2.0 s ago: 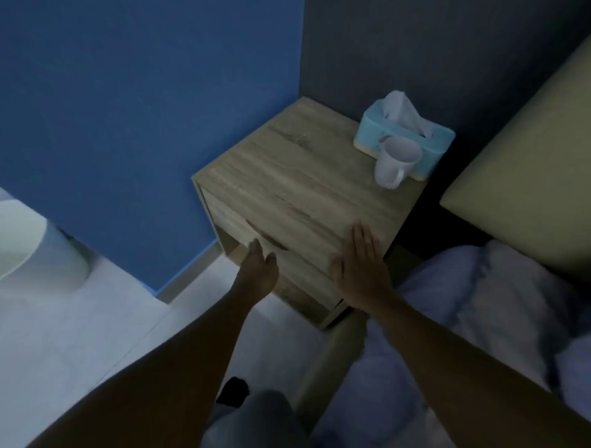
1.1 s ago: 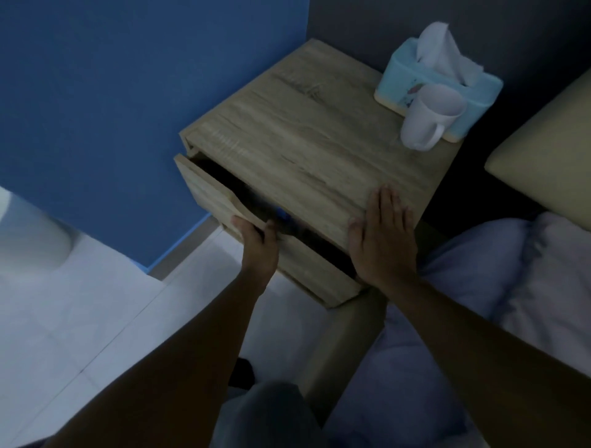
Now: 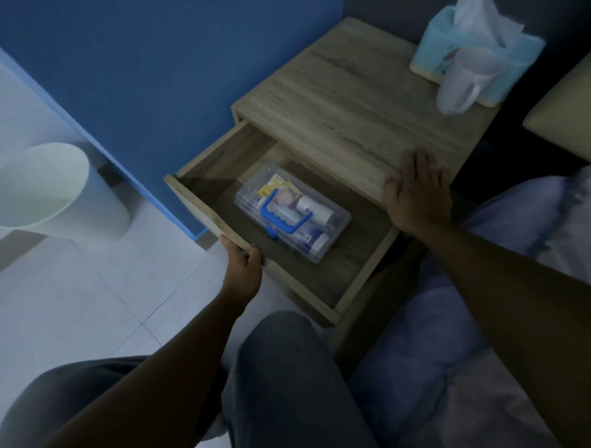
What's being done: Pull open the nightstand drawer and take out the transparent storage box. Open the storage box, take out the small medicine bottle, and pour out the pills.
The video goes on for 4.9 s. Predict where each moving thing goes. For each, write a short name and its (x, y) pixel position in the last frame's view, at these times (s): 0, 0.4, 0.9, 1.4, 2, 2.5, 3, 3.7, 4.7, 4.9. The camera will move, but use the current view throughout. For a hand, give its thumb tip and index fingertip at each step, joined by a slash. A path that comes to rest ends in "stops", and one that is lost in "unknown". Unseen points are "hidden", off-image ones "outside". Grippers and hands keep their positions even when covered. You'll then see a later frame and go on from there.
wooden nightstand drawer: (272, 226) (286, 213) stops
clear storage box with blue handle: (292, 212) (292, 212) (299, 212) (288, 201) (291, 76) (300, 84) (289, 70) (290, 74) (298, 76) (300, 79)
left hand: (257, 240)/(226, 226) (261, 233)/(208, 192) (265, 188)/(255, 175) (247, 172)/(235, 167) (246, 11)/(234, 24) (258, 31)/(243, 38) (258, 88)/(253, 91) (269, 100)/(267, 91) (274, 132)/(273, 68) (271, 132)/(273, 71)
right hand: (392, 177)/(413, 154) (368, 213)/(371, 178) (324, 226)/(337, 218) (319, 220)/(328, 207) (326, 77)/(341, 86) (332, 74)/(345, 81) (314, 91)/(334, 50) (313, 93)/(339, 55) outside (392, 13)/outside

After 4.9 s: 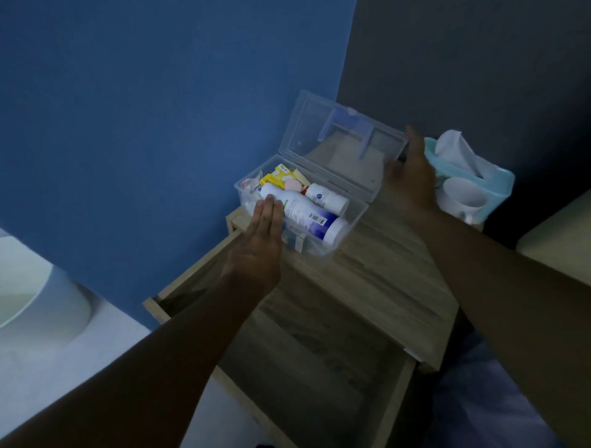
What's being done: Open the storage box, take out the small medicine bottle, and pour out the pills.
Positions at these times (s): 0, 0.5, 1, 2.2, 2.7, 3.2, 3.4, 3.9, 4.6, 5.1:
small clear pill jar: hidden hidden hidden (410, 243) (410, 253) (405, 269) (395, 264) (390, 262) stops
round pink jar cap: (293, 185) (293, 185) (292, 185) (449, 246) (448, 258) (433, 272) (441, 257) (442, 283) (432, 288) (432, 289)
left hand: (270, 253)/(275, 198) (268, 250)/(275, 197) (269, 244)/(274, 196) (409, 230)/(442, 244) (412, 247)/(430, 259) (407, 260)/(428, 267) (394, 264)/(407, 260) (410, 270)/(394, 250) (398, 270)/(387, 250) (370, 303)/(366, 276)
right hand: (390, 157)/(403, 132) (361, 164)/(364, 133) (289, 185)/(286, 184) (458, 243)/(423, 235) (441, 259)/(428, 249) (432, 275)/(414, 261) (441, 258)/(425, 234) (435, 288)/(440, 276) (422, 300)/(429, 279) (469, 233)/(472, 231)

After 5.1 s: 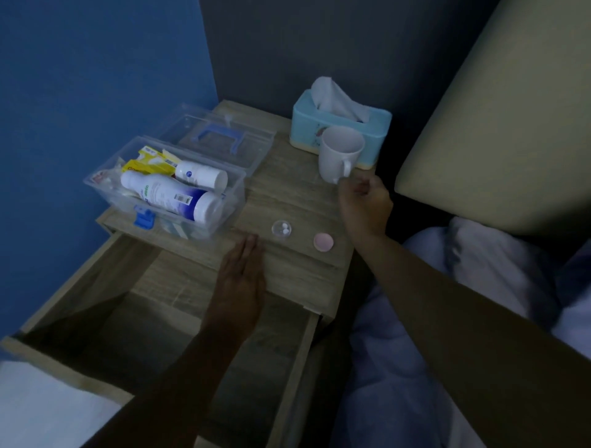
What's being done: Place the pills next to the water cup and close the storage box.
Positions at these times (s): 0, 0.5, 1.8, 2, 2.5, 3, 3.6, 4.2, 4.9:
white mug: (340, 153) (341, 154) (327, 191) (322, 193) (317, 193) stops
left hand: (263, 271)/(259, 246) (264, 272)/(261, 247) (264, 269)/(261, 239) (263, 270)/(260, 243) (263, 270)/(259, 247) (263, 268)/(261, 242) (130, 235)/(104, 199) (151, 224)/(109, 189) (148, 230)/(138, 212)
right hand: (346, 179)/(352, 176) (342, 143)/(356, 166) (350, 181)/(347, 199) (345, 184)/(342, 200) (302, 191)/(321, 166) (298, 205)/(320, 155) (225, 147)/(254, 142) (225, 95)/(246, 94) (184, 210)/(178, 183)

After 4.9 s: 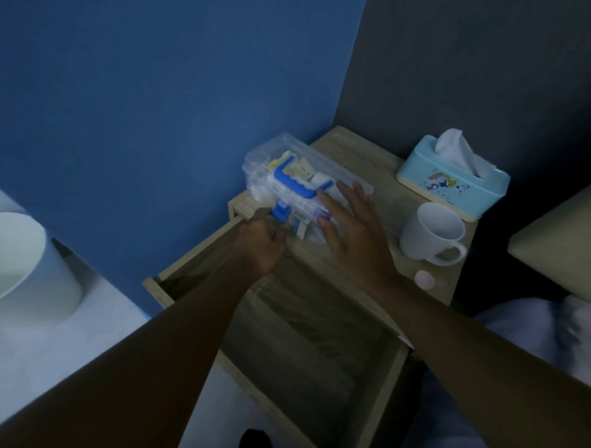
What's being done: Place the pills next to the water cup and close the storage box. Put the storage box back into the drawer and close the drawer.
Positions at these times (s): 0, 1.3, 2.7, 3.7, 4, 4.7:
clear storage box with blue handle: (303, 187) (308, 186) (289, 284) (287, 330) (289, 333) (292, 354)
left hand: (283, 224)/(273, 206) (303, 240)/(285, 203) (223, 219)/(216, 233) (247, 301)/(242, 296) (251, 308)/(236, 282) (233, 361)/(188, 324)
right hand: (325, 217)/(324, 192) (325, 221)/(323, 196) (353, 275)/(362, 270) (332, 336)/(337, 322) (329, 341)/(348, 322) (363, 353)/(357, 320)

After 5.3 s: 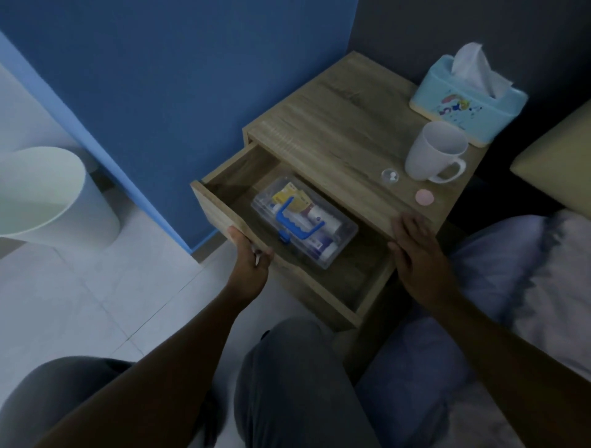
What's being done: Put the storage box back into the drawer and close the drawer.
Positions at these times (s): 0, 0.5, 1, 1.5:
wooden nightstand drawer: (286, 236) (308, 218) (314, 209) (316, 206)
left hand: (273, 248)/(237, 219) (304, 217)/(265, 193) (324, 195)/(283, 179) (326, 198)/(292, 175)

